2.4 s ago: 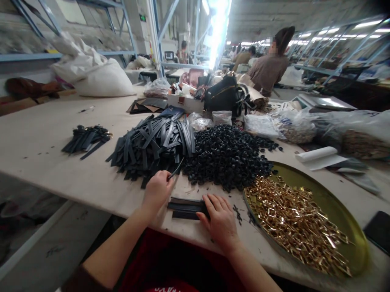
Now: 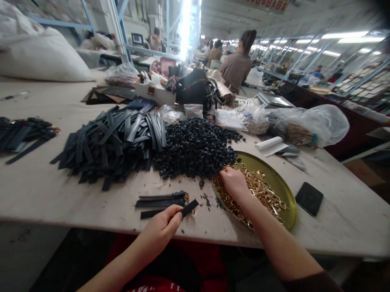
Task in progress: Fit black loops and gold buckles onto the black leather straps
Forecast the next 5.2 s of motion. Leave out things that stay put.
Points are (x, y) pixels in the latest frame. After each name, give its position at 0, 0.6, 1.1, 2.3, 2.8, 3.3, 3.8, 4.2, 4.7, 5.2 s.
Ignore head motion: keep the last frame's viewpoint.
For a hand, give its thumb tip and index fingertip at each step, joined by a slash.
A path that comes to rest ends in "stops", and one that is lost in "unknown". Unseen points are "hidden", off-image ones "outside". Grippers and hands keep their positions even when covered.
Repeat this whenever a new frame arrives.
black leather strap: (186, 210) (180, 221) (179, 236) (182, 223) (175, 213) (171, 229) (172, 243) (174, 231) (180, 222) (176, 246)
gold buckle: (223, 170) (190, 219) (177, 237) (182, 221) (190, 213) (181, 224) (182, 231) (183, 221) (185, 227) (187, 234)
small black loop: hidden hidden hidden hidden (199, 181) (180, 224) (180, 239) (179, 227) hidden hidden
left hand: (183, 214)/(187, 219) (180, 222)/(180, 230) (175, 245)/(179, 243) (185, 227)/(178, 227) (175, 213)/(178, 215) (172, 234)/(175, 241) (171, 243)/(171, 256) (177, 233)/(178, 241) (179, 222)/(176, 215) (180, 245)/(179, 242)
right hand: (225, 175)/(224, 179) (193, 214)/(195, 218) (177, 242)/(179, 229) (188, 221)/(186, 227) (198, 183)/(198, 187) (183, 221)/(181, 225) (185, 231)/(184, 231) (183, 226)/(184, 223) (194, 212)/(185, 215) (183, 239)/(182, 243)

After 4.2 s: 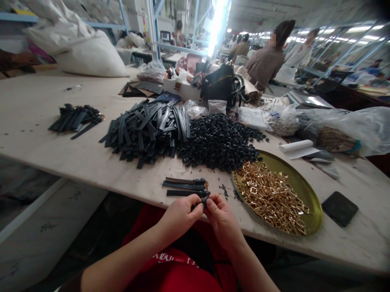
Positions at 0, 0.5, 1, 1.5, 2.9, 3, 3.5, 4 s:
black leather strap: (200, 204) (205, 197) (202, 214) (205, 233) (214, 219) (216, 216) (204, 225) (203, 224)
gold buckle: (208, 197) (210, 202) (211, 206) hidden hidden hidden hidden hidden
left hand: (202, 205)/(202, 212) (204, 198)/(201, 193) (206, 213)/(203, 213) (202, 242)/(205, 233) (219, 225)/(207, 233) (217, 221)/(205, 233) (199, 228)/(198, 241) (202, 228)/(206, 237)
right hand: (209, 199)/(208, 199) (219, 191)/(209, 193) (209, 209)/(207, 213) (207, 233)/(204, 232) (217, 220)/(213, 220) (220, 215)/(215, 214) (210, 222)/(204, 217) (211, 219)/(202, 215)

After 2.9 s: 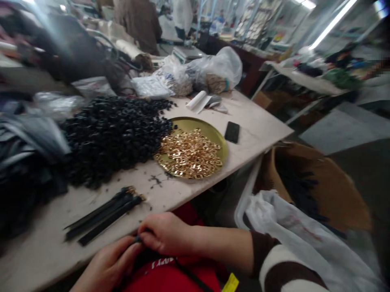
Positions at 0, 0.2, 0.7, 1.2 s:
black leather strap: (140, 238) (135, 238) (122, 265) (117, 268)
left hand: (147, 239)/(142, 257) (134, 247)/(128, 271) (113, 279)/(121, 291) (112, 279)/(129, 276)
right hand: (140, 240)/(138, 240) (140, 232)/(137, 233) (125, 256)/(122, 252) (122, 255)/(115, 255)

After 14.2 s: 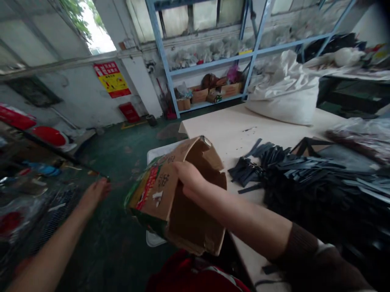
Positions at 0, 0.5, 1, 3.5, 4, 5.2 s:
open cardboard box: (180, 195) (183, 198) (186, 204) (194, 206) stops
bunch of buckled black straps: hidden hidden hidden hidden outside (212, 238)
left hand: (110, 180)/(113, 179) (154, 191)/(157, 189) (168, 183)/(168, 181) (209, 195)/(205, 189) outside (219, 242)/(222, 241)
right hand: (174, 164)/(168, 162) (169, 190)/(168, 183) (219, 225)/(217, 217) (233, 216)/(230, 205) outside unknown

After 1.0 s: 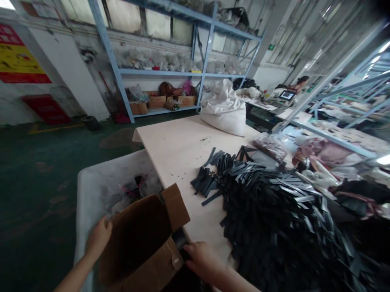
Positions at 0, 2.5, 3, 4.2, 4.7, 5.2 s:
open cardboard box: (143, 242) (155, 240) stops
bunch of buckled black straps: hidden hidden outside (181, 288) hidden hidden
left hand: (115, 219)/(115, 214) (173, 222)/(168, 214) outside (189, 286)/(192, 281) unknown
right hand: (188, 261)/(185, 249) (201, 238)/(197, 225) outside unknown

